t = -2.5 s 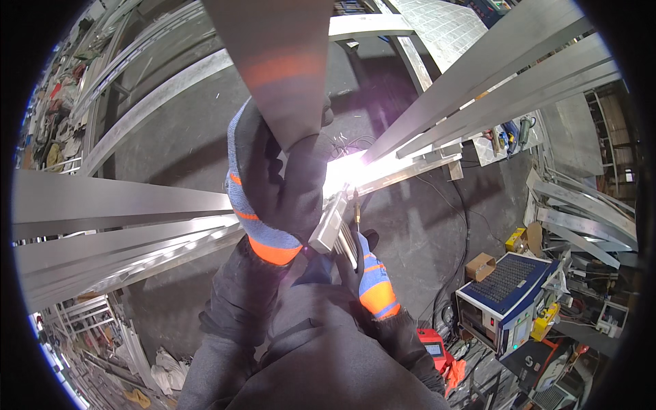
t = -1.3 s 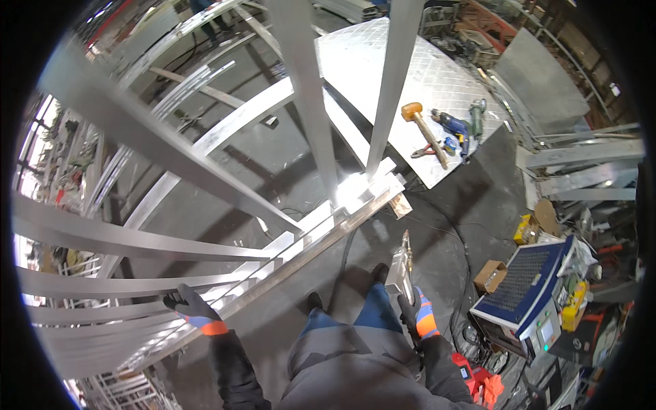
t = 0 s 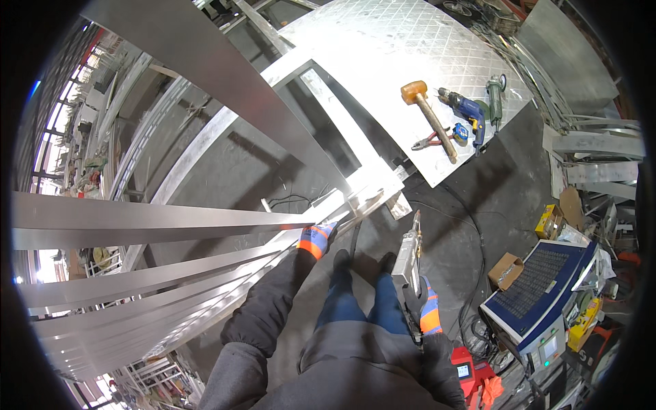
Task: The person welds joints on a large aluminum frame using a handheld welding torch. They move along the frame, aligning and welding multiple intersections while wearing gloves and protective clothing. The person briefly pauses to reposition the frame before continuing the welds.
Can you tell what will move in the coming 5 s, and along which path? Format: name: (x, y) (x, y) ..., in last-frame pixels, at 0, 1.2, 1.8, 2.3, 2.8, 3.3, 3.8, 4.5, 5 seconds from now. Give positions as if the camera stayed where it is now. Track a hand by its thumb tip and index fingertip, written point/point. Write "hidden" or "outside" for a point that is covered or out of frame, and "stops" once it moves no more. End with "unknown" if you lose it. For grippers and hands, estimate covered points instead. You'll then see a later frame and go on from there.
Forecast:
handheld welding torch: (409, 260) (392, 132) (378, 142) stops
short square aluminum tube piece: (342, 218) (344, 213) (344, 213) (338, 218) (334, 222) (335, 222) (337, 221) (329, 197) (330, 198)
left hand: (331, 233)/(337, 223) (179, 264)/(204, 221) (177, 260)/(195, 204) (189, 241)/(209, 191) (197, 237)/(212, 191) (194, 237)/(217, 191) (193, 238)/(217, 189) (197, 239)/(215, 193) (203, 238)/(219, 194)
right hand: (407, 288)/(410, 282) (399, 163)/(401, 151) (397, 185)/(396, 176) (352, 230)/(350, 222) (353, 242)/(349, 230) (357, 238)/(349, 227) (364, 219)/(359, 218) (357, 201)/(346, 211) (349, 211)/(352, 207)

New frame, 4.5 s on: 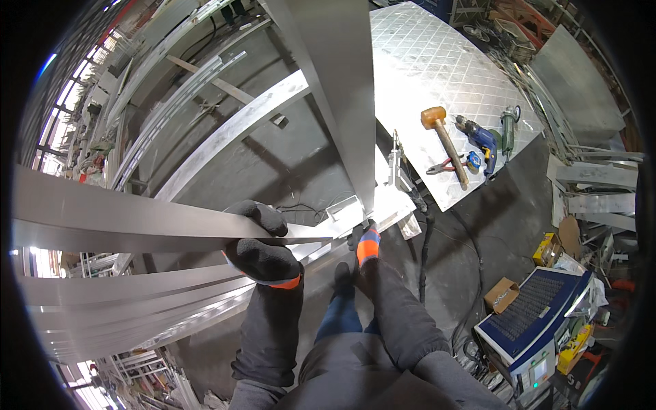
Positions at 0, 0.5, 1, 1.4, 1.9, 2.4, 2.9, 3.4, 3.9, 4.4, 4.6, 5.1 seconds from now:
handheld welding torch: (396, 164) (396, 164) (396, 164) (396, 164) (396, 164) (396, 164) (396, 164) (396, 164) (408, 172) (416, 255) (394, 284) (393, 261)
short square aluminum tube piece: (345, 213) (346, 214) (346, 215) (338, 198) (327, 178) (318, 159) (469, 111) (466, 98) stops
left hand: (242, 252)/(254, 204) (247, 251)/(258, 205) (247, 251)/(260, 207) (242, 243)/(256, 224) (244, 216)/(238, 207) (233, 204)/(229, 199) (228, 227)/(223, 222) (217, 273)/(224, 249) (253, 252)/(254, 223) (295, 277)/(293, 256) (283, 286)/(276, 270) (268, 271)/(262, 264)
right hand: (370, 218)/(357, 227) (360, 227)/(363, 223) (359, 228)/(364, 220) (356, 184)/(357, 180) (328, 211)/(327, 208) (325, 169)/(327, 167) (453, 135)/(457, 135) (404, 200)/(404, 189) (414, 193)/(414, 190) (426, 274)/(420, 273) (401, 308)/(401, 299) (398, 279)/(384, 283)

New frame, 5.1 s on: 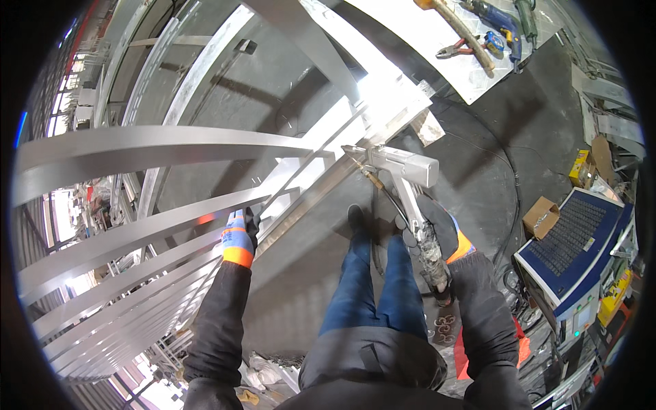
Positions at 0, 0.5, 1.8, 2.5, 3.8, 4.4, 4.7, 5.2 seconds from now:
handheld welding torch: (404, 169) (389, 141) (375, 138) (359, 179) (237, 272) (244, 262) stops
left hand: (254, 217)/(246, 210) (254, 221)/(247, 222) (256, 222)/(250, 226) (255, 223)/(253, 223) (274, 314)/(270, 306) (179, 295)/(162, 291) (177, 287)/(168, 278) (179, 285)/(168, 277)
right hand: (421, 201)/(403, 209) (418, 173)/(397, 186) (413, 174)/(403, 190) (419, 209)/(397, 226) (295, 261)/(306, 237) (295, 251)/(309, 226) (298, 253)/(312, 226) (308, 261)/(314, 233)

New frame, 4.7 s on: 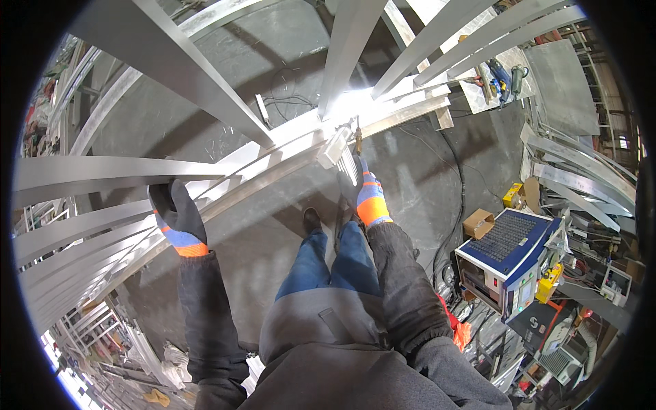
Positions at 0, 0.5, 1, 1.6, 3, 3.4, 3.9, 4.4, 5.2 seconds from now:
handheld welding torch: (337, 150) (340, 151) (372, 164) (325, 213) (292, 169) (294, 170) (297, 175) (260, 207) (252, 191)
left hand: (175, 181)/(158, 167) (174, 183)/(157, 167) (163, 184)/(150, 173) (171, 179)/(158, 168) (187, 169)/(178, 156) (187, 170)/(179, 156) (189, 167)/(181, 156) (195, 168)/(187, 158) (196, 167)/(189, 157)
right hand: (339, 178)/(357, 157) (347, 189)/(362, 162) (380, 190)/(373, 182) (344, 241)/(341, 230) (296, 198)/(317, 177) (298, 202)/(317, 179) (301, 209)/(318, 184) (283, 241)/(285, 215) (256, 223)/(276, 199)

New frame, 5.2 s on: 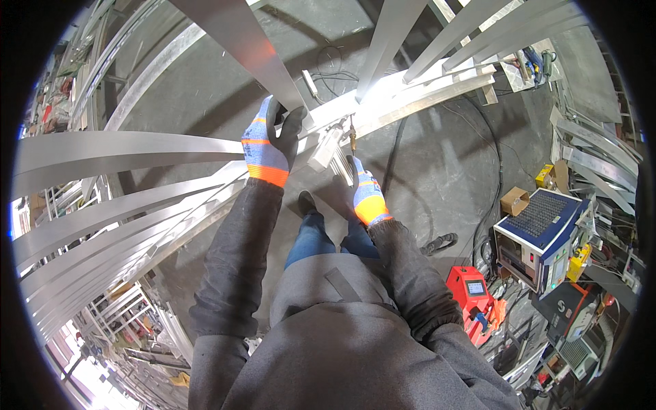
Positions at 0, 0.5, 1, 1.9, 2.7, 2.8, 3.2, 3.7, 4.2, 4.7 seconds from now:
handheld welding torch: (330, 150) (333, 152) (335, 155) (288, 171) (284, 173) (284, 173) (287, 174) (287, 200) (261, 200) (261, 192)
left hand: (303, 109)/(289, 102) (302, 110)/(289, 103) (301, 109)/(290, 101) (250, 194)/(244, 172) (250, 196)/(247, 179) (250, 196)/(247, 178) (249, 195)/(247, 179) (227, 209)/(223, 191) (217, 207)/(208, 188) (220, 209)/(210, 189)
right hand: (336, 180)/(353, 158) (338, 183)/(355, 162) (344, 191)/(356, 166) (293, 203)/(310, 180) (287, 202)/(305, 182) (288, 204)/(305, 183) (289, 209)/(307, 186) (298, 236)/(310, 209) (281, 231)/(284, 204) (267, 224)/(282, 198)

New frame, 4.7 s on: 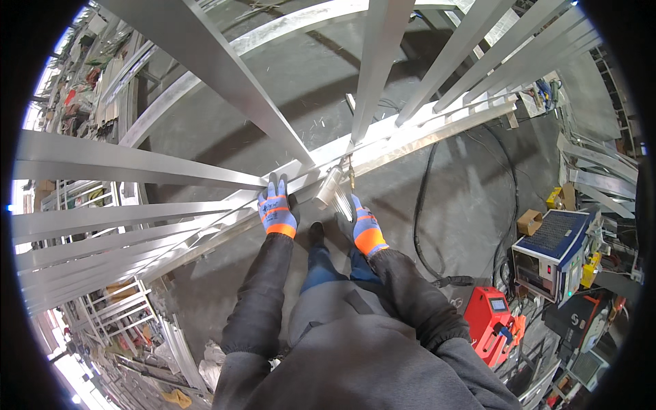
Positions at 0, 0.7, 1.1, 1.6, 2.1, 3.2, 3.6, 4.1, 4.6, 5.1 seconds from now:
handheld welding torch: (333, 188) (329, 184) (328, 184) (308, 219) (286, 206) (286, 207) (289, 208) (282, 233) (258, 223) (254, 220)
left hand: (290, 198)/(283, 176) (292, 204)/(284, 179) (292, 205)/(286, 181) (261, 218)/(259, 201) (259, 216)/(257, 195) (258, 217)/(257, 196) (259, 220)/(259, 195) (234, 240)/(232, 220) (225, 237)/(223, 215) (224, 239)/(225, 217)
right hand: (338, 218)/(351, 195) (330, 214)/(345, 197) (328, 215)/(342, 200) (315, 252)/(327, 230) (292, 238)/(306, 217) (287, 237)/(306, 218) (290, 237)/(309, 218) (294, 267)/(301, 242) (265, 255)/(276, 234) (255, 248)/(273, 229)

